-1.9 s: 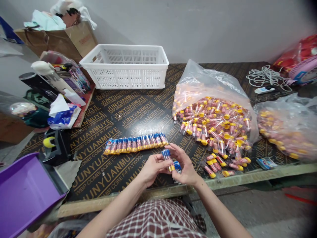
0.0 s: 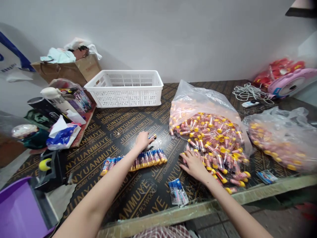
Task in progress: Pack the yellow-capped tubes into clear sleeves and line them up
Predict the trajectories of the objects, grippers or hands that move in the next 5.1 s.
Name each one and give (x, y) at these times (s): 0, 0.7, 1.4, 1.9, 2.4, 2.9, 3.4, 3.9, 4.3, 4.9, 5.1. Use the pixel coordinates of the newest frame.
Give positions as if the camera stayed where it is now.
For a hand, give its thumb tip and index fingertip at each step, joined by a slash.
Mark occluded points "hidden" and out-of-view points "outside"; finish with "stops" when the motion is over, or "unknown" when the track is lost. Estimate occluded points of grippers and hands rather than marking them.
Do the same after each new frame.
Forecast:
sleeved yellow-capped tube: (153, 138) (157, 147) (169, 157) (168, 168) (161, 156) (159, 152) stops
yellow-capped tube: hidden hidden hidden hidden hidden hidden (182, 155) (185, 162) (173, 165) (162, 170) (161, 173)
clear sleeve with blue top: hidden hidden hidden hidden hidden hidden (176, 190) (177, 189) (153, 164) (154, 164) (156, 168)
left hand: (153, 139)/(150, 136) (155, 152)/(159, 152) (166, 154)/(166, 144) (168, 160)/(167, 154) (162, 150)/(158, 147) (162, 147)/(156, 146) (175, 185)/(172, 184) (174, 184)/(171, 185) (155, 166)/(150, 163) (149, 159)/(149, 161) (155, 162)/(153, 161)
right hand: (181, 164)/(180, 156) (178, 155)/(176, 150) (173, 163)/(171, 158) (173, 176)/(168, 153) (172, 171)/(173, 148) (180, 162)/(177, 151) (179, 158)/(179, 152) (186, 163)/(184, 160) (179, 173)/(175, 167) (170, 181)/(164, 173) (170, 181)/(162, 174)

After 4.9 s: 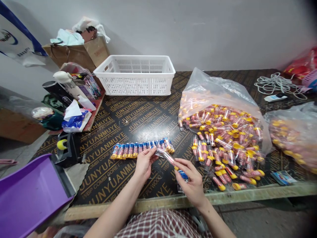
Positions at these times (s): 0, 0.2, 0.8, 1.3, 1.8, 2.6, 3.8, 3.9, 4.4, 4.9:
yellow-capped tube: (169, 159) (169, 162) (173, 171) (163, 152) (162, 144) (161, 146) hidden hidden hidden hidden
clear sleeve with blue top: (161, 153) (164, 157) (172, 167) (162, 149) (161, 142) (161, 144) hidden hidden hidden hidden
yellow-capped tube: hidden hidden hidden hidden hidden (194, 145) (173, 160) (170, 161) (173, 169) (174, 171)
clear sleeve with blue top: hidden hidden hidden hidden hidden (181, 180) (162, 152) (164, 155) (171, 165) (173, 168)
left hand: (157, 147)/(157, 150) (164, 151)/(161, 150) (176, 166)/(175, 165) (167, 149)/(166, 149) (165, 140)/(160, 136) (177, 176)/(177, 176) (158, 147)/(158, 150) (159, 147)/(158, 150) (175, 163)/(176, 164) (177, 167)/(176, 168)
right hand: (178, 171)/(173, 162) (178, 171)/(170, 163) (178, 180)/(174, 156) (180, 164)/(183, 145) (193, 153)/(193, 148) (195, 147)/(193, 142) (181, 170)/(177, 161) (179, 172)/(174, 163) (178, 176)/(177, 154) (178, 182)/(175, 156)

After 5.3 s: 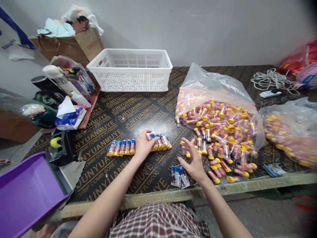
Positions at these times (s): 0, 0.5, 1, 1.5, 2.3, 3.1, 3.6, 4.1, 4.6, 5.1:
yellow-capped tube: hidden (183, 144) (188, 146) (187, 153) (174, 152) (167, 159) (170, 166) (169, 164) (149, 142) (149, 142)
clear sleeve with blue top: hidden (175, 176) (174, 175) (166, 175) (158, 147) (164, 153) (169, 163) (168, 161) (148, 139) (149, 140)
left hand: (159, 137)/(152, 133) (176, 169)/(173, 166) (171, 168)/(171, 167) (163, 170)/(162, 171) (155, 143)/(153, 145) (165, 152)/(163, 149) (172, 161)/(170, 162) (172, 160)/(169, 161) (153, 138)/(147, 134) (162, 168)/(160, 167)
right hand: (180, 157)/(183, 140) (179, 145)/(182, 138) (186, 148)/(186, 136) (186, 154)/(185, 153) (180, 164)/(177, 155) (174, 165)/(173, 151) (174, 175)/(172, 151) (172, 173)/(172, 149) (184, 157)/(187, 140) (187, 155)/(187, 147)

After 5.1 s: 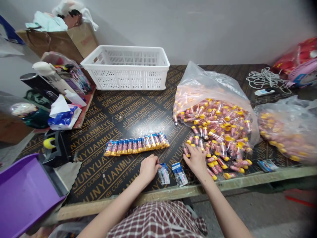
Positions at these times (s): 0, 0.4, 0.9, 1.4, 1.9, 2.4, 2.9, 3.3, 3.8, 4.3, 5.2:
yellow-capped tube: (187, 151) (188, 150) (177, 153) (168, 154) (168, 165) (169, 167) (140, 142) (142, 142) (143, 143) (143, 143) hidden
clear sleeve with blue top: (163, 172) (164, 170) (159, 146) (159, 147) (166, 160) (168, 163) (139, 139) (141, 139) (142, 141) (142, 141) hidden
yellow-capped tube: hidden hidden hidden hidden hidden hidden hidden (186, 148) (185, 147) (187, 149) (179, 151)
clear sleeve with blue top: hidden hidden hidden hidden hidden hidden hidden hidden (163, 171) (162, 169) (157, 153)
left hand: (160, 167)/(159, 166) (161, 166)/(159, 165) (156, 143)/(153, 143) (153, 141)/(152, 144) (170, 158)/(169, 156) (173, 164)/(171, 160) (145, 138)/(138, 134) (145, 136)/(140, 134) (161, 165)/(159, 166) (159, 168)/(159, 162) (157, 152)/(154, 151)
right hand: (186, 154)/(185, 145) (188, 152)/(188, 147) (183, 160)/(181, 152) (176, 164)/(173, 155) (173, 171)/(172, 147) (173, 176)/(171, 150) (183, 140)/(187, 132) (184, 149)/(183, 139) (185, 148)/(183, 141) (188, 152)/(186, 147) (184, 157)/(182, 151)

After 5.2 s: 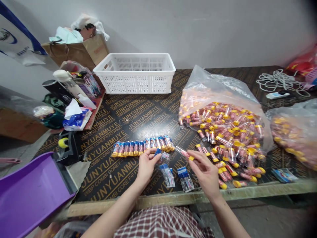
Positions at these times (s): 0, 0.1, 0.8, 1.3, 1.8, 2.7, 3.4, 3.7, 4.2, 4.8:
yellow-capped tube: (184, 154) (181, 154) (169, 158) (172, 169) (173, 170) (143, 146) (143, 146) hidden hidden hidden
clear sleeve with blue top: (162, 155) (161, 151) (162, 152) (171, 166) (171, 166) (143, 144) (143, 144) hidden hidden hidden
yellow-capped tube: hidden hidden hidden hidden hidden (203, 159) (188, 155) (180, 154) (169, 156) (169, 162)
clear sleeve with blue top: hidden hidden hidden hidden hidden hidden (164, 165) (158, 150) (159, 150) (165, 155)
left hand: (163, 155)/(159, 153) (161, 149)/(157, 149) (158, 146)/(157, 149) (174, 165)/(173, 165) (175, 167)/(174, 165) (157, 153)/(155, 156) (165, 165)/(160, 157) (157, 146)/(154, 146) (154, 144)/(153, 146) (164, 150)/(159, 145)
right hand: (190, 160)/(187, 154) (186, 162)/(184, 154) (179, 168)/(171, 159) (176, 177)/(174, 152) (176, 179)/(174, 154) (194, 156)/(194, 147) (191, 156)/(193, 147) (186, 164)/(185, 157) (178, 170)/(174, 162) (177, 169)/(172, 164)

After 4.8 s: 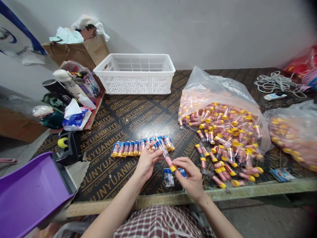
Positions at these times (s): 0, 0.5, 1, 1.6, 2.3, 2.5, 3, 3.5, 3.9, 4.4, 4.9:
yellow-capped tube: (169, 161) (174, 169) (167, 163) (142, 146) (143, 146) (143, 146) (143, 146) hidden hidden hidden hidden
clear sleeve with blue top: (165, 155) (173, 165) (166, 160) (141, 143) (143, 144) (143, 144) (143, 144) hidden hidden hidden hidden
yellow-capped tube: hidden hidden hidden hidden (204, 157) (198, 159) (190, 157) (180, 156) (171, 159) (172, 169) (175, 171)
clear sleeve with blue top: hidden hidden hidden hidden (168, 174) (167, 174) (168, 167) (162, 150) (161, 151) (171, 164) (174, 167)
left hand: (164, 150)/(158, 145) (177, 165)/(177, 165) (168, 158)/(166, 160) (145, 144)/(142, 145) (164, 170)/(164, 170) (163, 169)/(165, 168) (164, 165)/(162, 164) (159, 144)/(157, 147) (157, 144)/(157, 148) (174, 162)/(173, 161) (178, 167)/(175, 165)
right hand: (177, 169)/(172, 164) (178, 177)/(176, 154) (177, 175)/(180, 150) (200, 158)/(201, 149) (199, 159)/(200, 149) (196, 158)/(196, 150) (191, 161)/(190, 156) (185, 168)/(183, 159) (179, 171)/(175, 162) (177, 176)/(177, 153) (179, 181)/(178, 155)

